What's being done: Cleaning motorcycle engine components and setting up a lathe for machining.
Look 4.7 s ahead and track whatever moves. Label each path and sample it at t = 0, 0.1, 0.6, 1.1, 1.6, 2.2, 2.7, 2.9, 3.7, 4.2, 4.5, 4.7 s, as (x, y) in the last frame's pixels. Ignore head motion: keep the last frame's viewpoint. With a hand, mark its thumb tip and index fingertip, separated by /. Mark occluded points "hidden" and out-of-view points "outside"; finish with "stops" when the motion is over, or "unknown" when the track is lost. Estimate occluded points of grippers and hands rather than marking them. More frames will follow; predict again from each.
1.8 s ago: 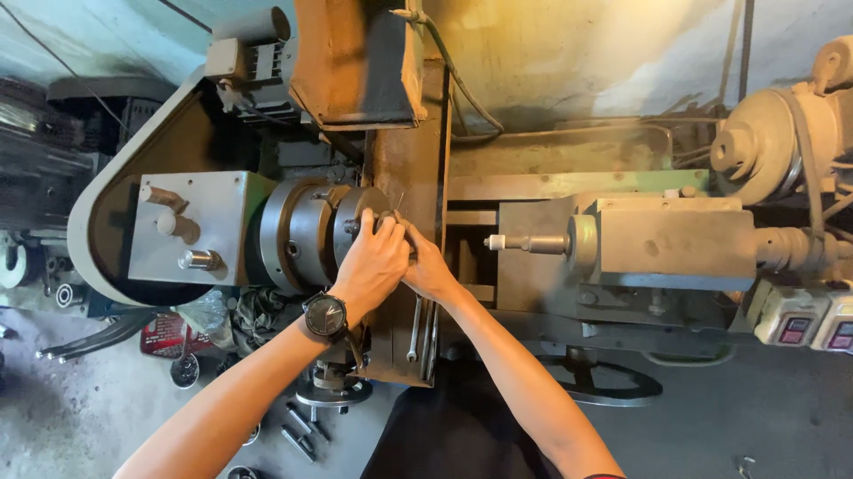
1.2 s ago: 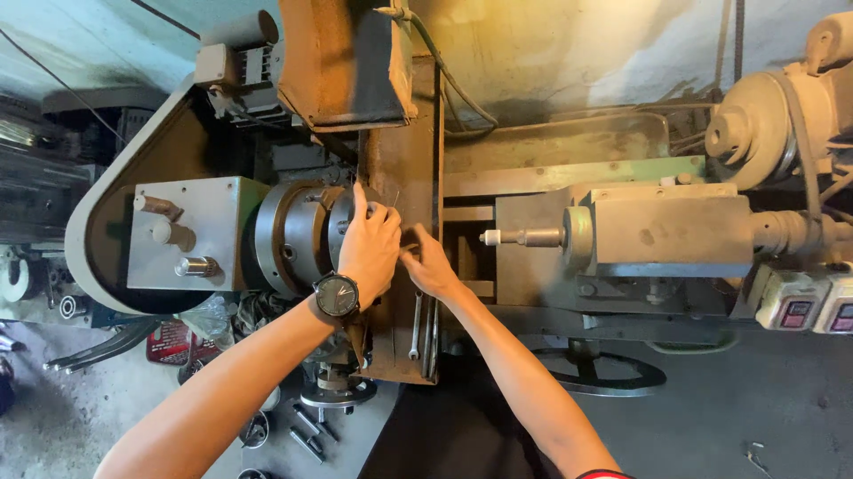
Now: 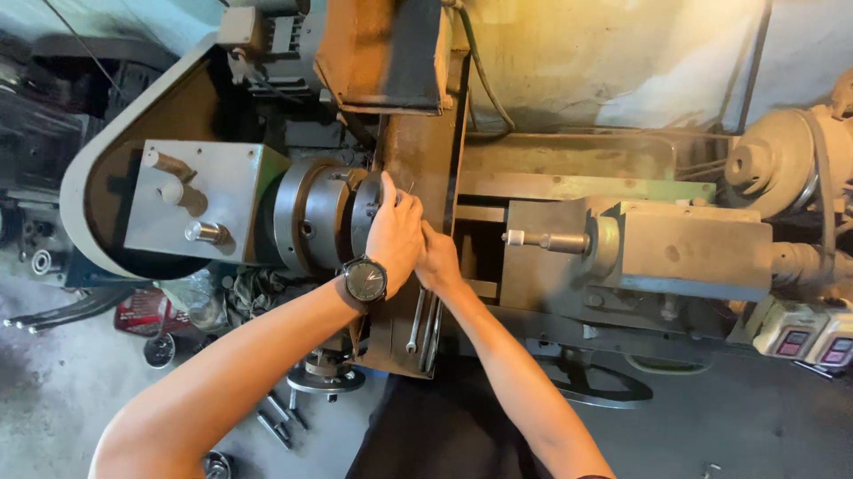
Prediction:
round metal lathe chuck: (324, 217) (322, 214) (325, 196) (337, 190) (343, 193) (334, 182) (307, 203) (315, 207) (322, 192) (329, 190) (337, 198) (336, 198)
small silver wrench: (416, 321) (416, 321) (418, 316) (434, 256) (409, 213) (405, 212) (401, 218) stops
left hand: (406, 250)/(407, 220) (404, 246)/(406, 217) (326, 172)/(304, 141) (313, 139)/(293, 136) (317, 142)/(300, 138) (309, 144)/(293, 137) (299, 228)/(261, 210) (299, 175)/(269, 152) (304, 180)/(281, 159) (325, 233)/(283, 210) (322, 165)/(295, 143) (313, 169)/(301, 154)
right hand: (409, 233)/(412, 232) (416, 235)/(415, 234) (412, 290)/(426, 273) (428, 273)/(434, 254) (420, 237)/(421, 204) (411, 237)/(421, 214) (420, 233)/(417, 206) (415, 237)/(410, 209) (410, 244)/(422, 224) (426, 227)/(424, 198) (426, 239)/(422, 218) (429, 240)/(426, 217)

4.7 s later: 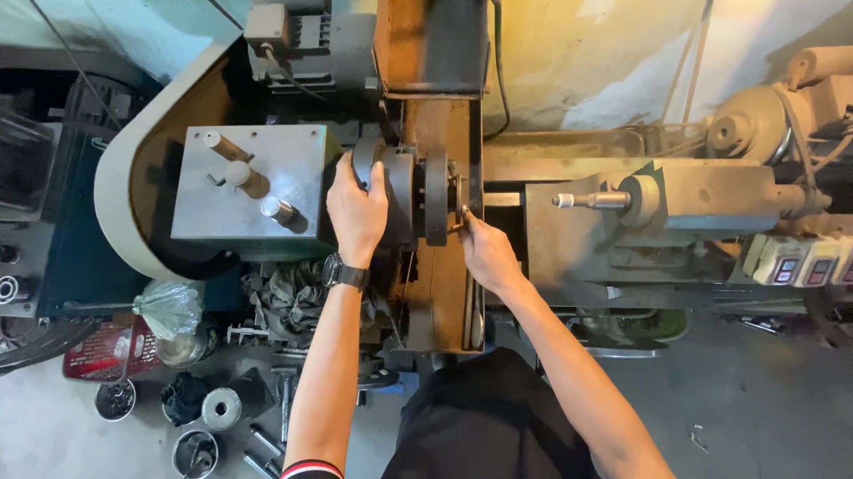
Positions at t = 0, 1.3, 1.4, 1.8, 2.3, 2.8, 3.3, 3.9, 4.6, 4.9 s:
round metal lathe chuck: (396, 194) (378, 223) (364, 238) (353, 251) (363, 258) (348, 256) (332, 270) (334, 267) (310, 258) (320, 261)
small silver wrench: (462, 210) (497, 349) stops
straight metal rod: (468, 314) (479, 350) (494, 336) (480, 307) (483, 318) (486, 314) (489, 199) (473, 164) (508, 189) (509, 197)
left hand: (376, 165)/(359, 151) (349, 191)/(328, 181) (344, 192)/(319, 189) (331, 210)/(308, 213) (329, 305)/(306, 292) (324, 265)/(296, 255) (307, 224)/(289, 216) (314, 220)/(285, 220) (295, 328)/(256, 318) (283, 206)/(258, 195)
right hand: (468, 235)/(461, 215) (479, 334)/(481, 329) (491, 345)/(495, 339) (466, 340)/(461, 328) (463, 328)/(459, 330) (464, 320)/(460, 325) (447, 209)/(443, 220) (424, 179)/(423, 188) (456, 197)/(451, 204) (460, 204)/(455, 210)

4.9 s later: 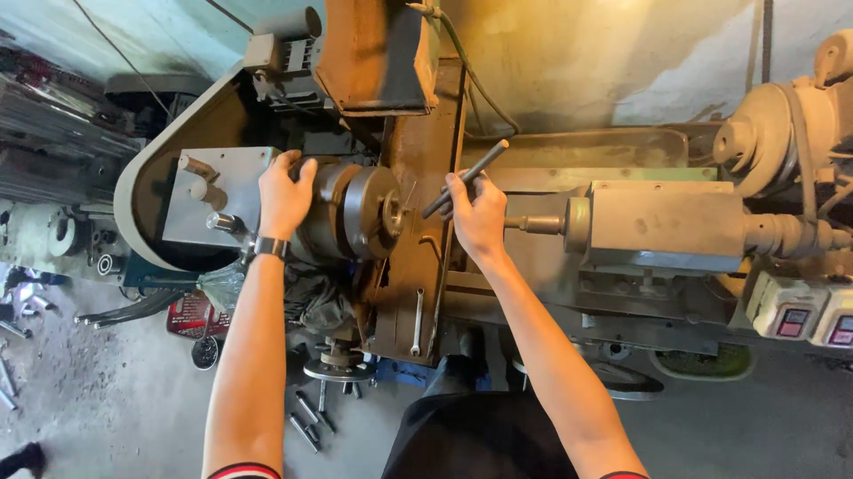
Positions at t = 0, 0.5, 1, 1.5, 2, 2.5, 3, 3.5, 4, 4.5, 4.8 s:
round metal lathe chuck: (337, 209) (339, 204) (339, 216) (356, 240) (362, 239) (341, 233) (336, 227) (357, 227) (363, 228) (368, 233) (363, 226)
straight metal rod: (465, 178) (475, 173) (474, 185) (455, 179) (438, 171) (451, 152) (454, 152) (425, 144) (423, 158) (428, 160) (446, 150)
left hand: (307, 161)/(292, 150) (341, 269)/(325, 258) (314, 240)/(290, 226) (340, 195)/(324, 181) (348, 189)/(327, 191) (315, 218)/(300, 213) (317, 282)/(294, 273) (344, 177)/(334, 174) (353, 180)/(337, 178) (358, 186)/(340, 184) (337, 215)/(325, 209)
right hand: (451, 176)/(451, 180) (456, 173)/(456, 179) (456, 182)/(455, 188) (446, 171)/(445, 180) (430, 166)/(432, 175) (440, 146)/(440, 157) (442, 147)/(443, 156) (412, 151)/(418, 161) (410, 161)/(423, 175) (416, 167)/(425, 177) (436, 144)/(439, 159)

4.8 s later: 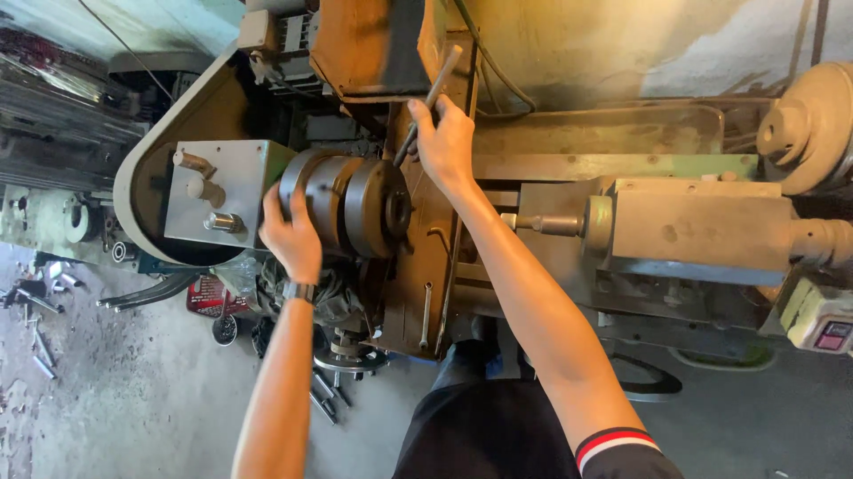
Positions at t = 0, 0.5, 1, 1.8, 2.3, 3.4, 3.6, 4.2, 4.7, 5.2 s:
round metal lathe chuck: (333, 204) (327, 200) (325, 147) (298, 126) (310, 123) (297, 108) (308, 108) (304, 121) (306, 118) (300, 122)
small silver wrench: (426, 314) (426, 314) (426, 314) (390, 238) (407, 195) (372, 107) (377, 111) (381, 123) (376, 124) (383, 129)
straight metal rod: (428, 105) (415, 114) (319, 276) (237, 284) stops
left hand: (302, 193)/(287, 187) (311, 265)/(294, 258) (290, 88)/(281, 81) (267, 73)/(254, 66) (276, 71)/(260, 58) (255, 58)/(238, 46) (269, 61)/(244, 50) (287, 115)/(246, 86) (277, 98)/(254, 76) (284, 127)/(249, 101)
right hand: (411, 102)/(416, 119) (411, 97)/(420, 117) (412, 232)/(397, 217) (399, 206)/(410, 194) (429, 182)/(434, 170) (404, 118)/(409, 105) (410, 123)/(413, 108) (415, 133)/(418, 116) (407, 139)/(410, 126) (411, 142)/(414, 131)

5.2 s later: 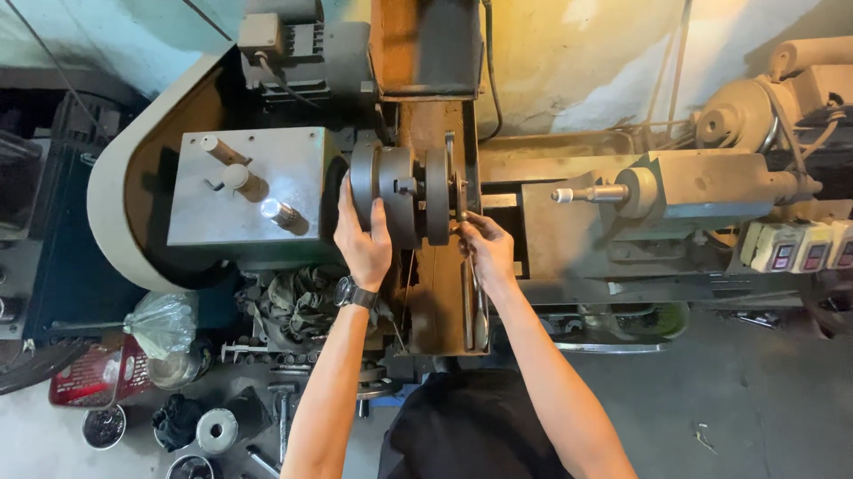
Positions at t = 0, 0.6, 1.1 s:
round metal lathe chuck: (395, 196) (410, 213) (408, 219)
small silver wrench: (461, 206) (471, 219) (482, 261)
right hand: (465, 225)/(464, 216) (476, 234)/(473, 223) (480, 260)/(480, 250)

